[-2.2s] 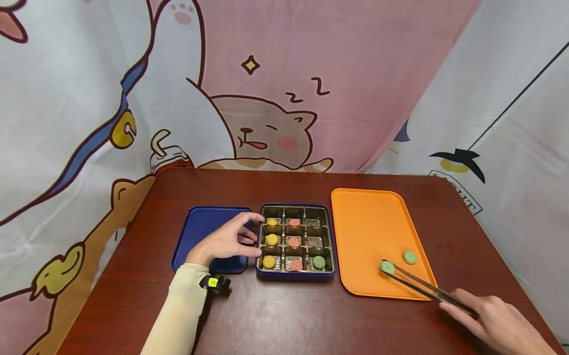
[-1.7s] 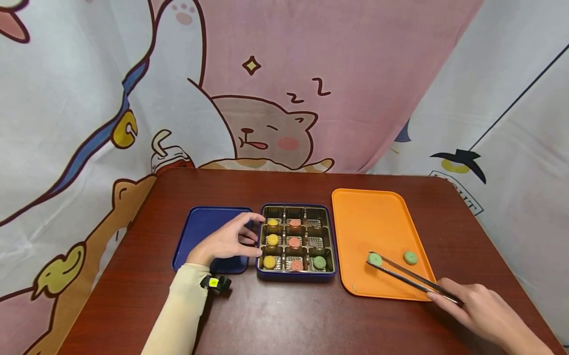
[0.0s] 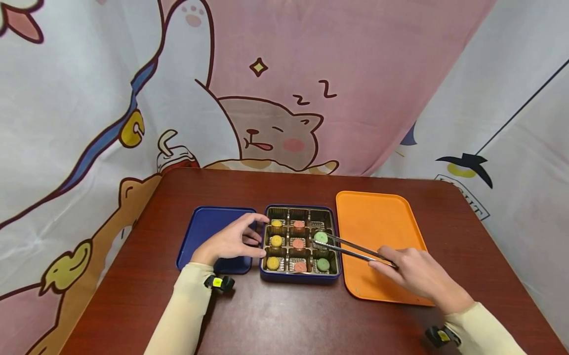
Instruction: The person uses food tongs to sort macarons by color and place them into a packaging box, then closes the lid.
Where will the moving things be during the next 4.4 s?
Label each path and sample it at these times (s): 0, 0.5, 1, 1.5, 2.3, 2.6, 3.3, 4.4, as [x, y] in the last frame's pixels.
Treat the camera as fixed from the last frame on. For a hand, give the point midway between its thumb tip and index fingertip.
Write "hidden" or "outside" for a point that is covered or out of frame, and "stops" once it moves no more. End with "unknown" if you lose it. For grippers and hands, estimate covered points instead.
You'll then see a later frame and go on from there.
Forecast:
metal food tongs: [360, 251] [360, 251] [365, 253] [387, 255] [424, 267] [435, 271] [456, 283] [456, 283]
right hand: [383, 266] [382, 265] [390, 268] [412, 273] [447, 285] [463, 292] [482, 303] [480, 305]

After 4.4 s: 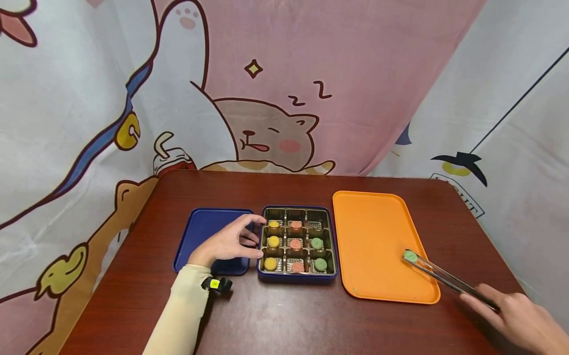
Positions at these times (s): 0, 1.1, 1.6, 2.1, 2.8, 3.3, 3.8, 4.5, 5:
metal food tongs: [452, 281] [408, 256] [381, 242] [357, 234] [350, 234] [350, 233] [361, 228] [403, 222] [436, 228]
green macaron: [411, 256] [372, 233] [347, 223] [324, 216] [314, 224] stops
right hand: [476, 302] [431, 272] [405, 261] [380, 252] [372, 250] [372, 250] [382, 245] [425, 243] [459, 252]

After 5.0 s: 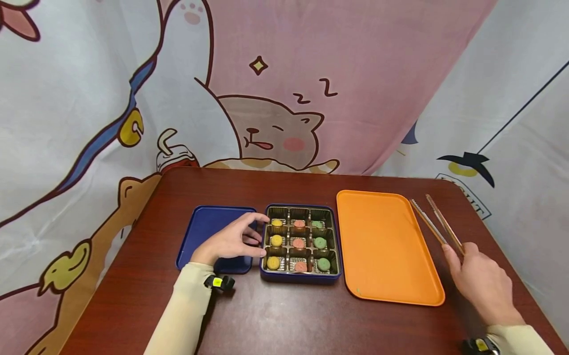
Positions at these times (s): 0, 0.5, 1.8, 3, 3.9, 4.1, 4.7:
metal food tongs: [443, 230] [457, 246] [462, 253] [464, 265] stops
right hand: [465, 254] [477, 267] [477, 257] [316, 229] [271, 231] [267, 231] [264, 232]

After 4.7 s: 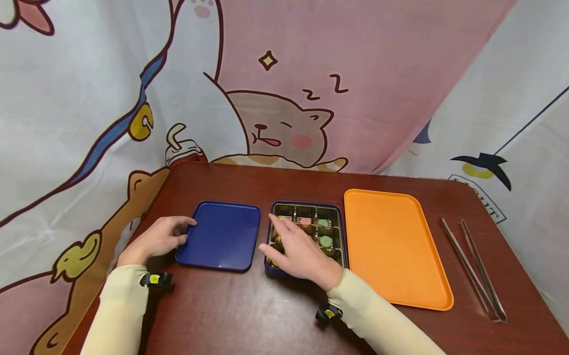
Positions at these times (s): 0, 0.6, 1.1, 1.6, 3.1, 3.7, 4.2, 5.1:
dark blue square box lid: [220, 236] [221, 230] [233, 232] [236, 231] [306, 235] [308, 234] [313, 219] [312, 229]
left hand: [197, 231] [197, 226] [206, 225] [209, 226] [278, 229] [275, 223] [272, 226] [283, 211]
right hand: [270, 230] [270, 229] [270, 228] [278, 228] [351, 233] [358, 231] [361, 229] [355, 214]

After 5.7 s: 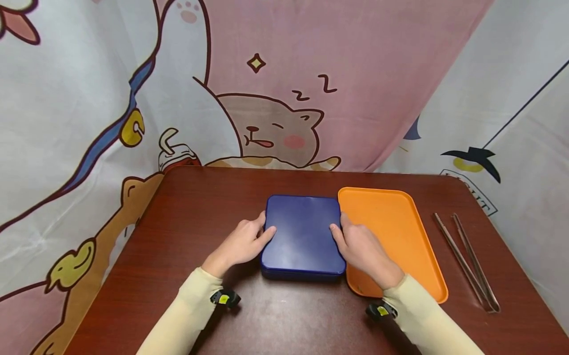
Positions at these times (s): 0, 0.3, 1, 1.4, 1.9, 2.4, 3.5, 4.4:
right hand: [343, 219] [342, 220] [340, 221] [340, 222] [339, 213] [324, 213] [322, 214] unknown

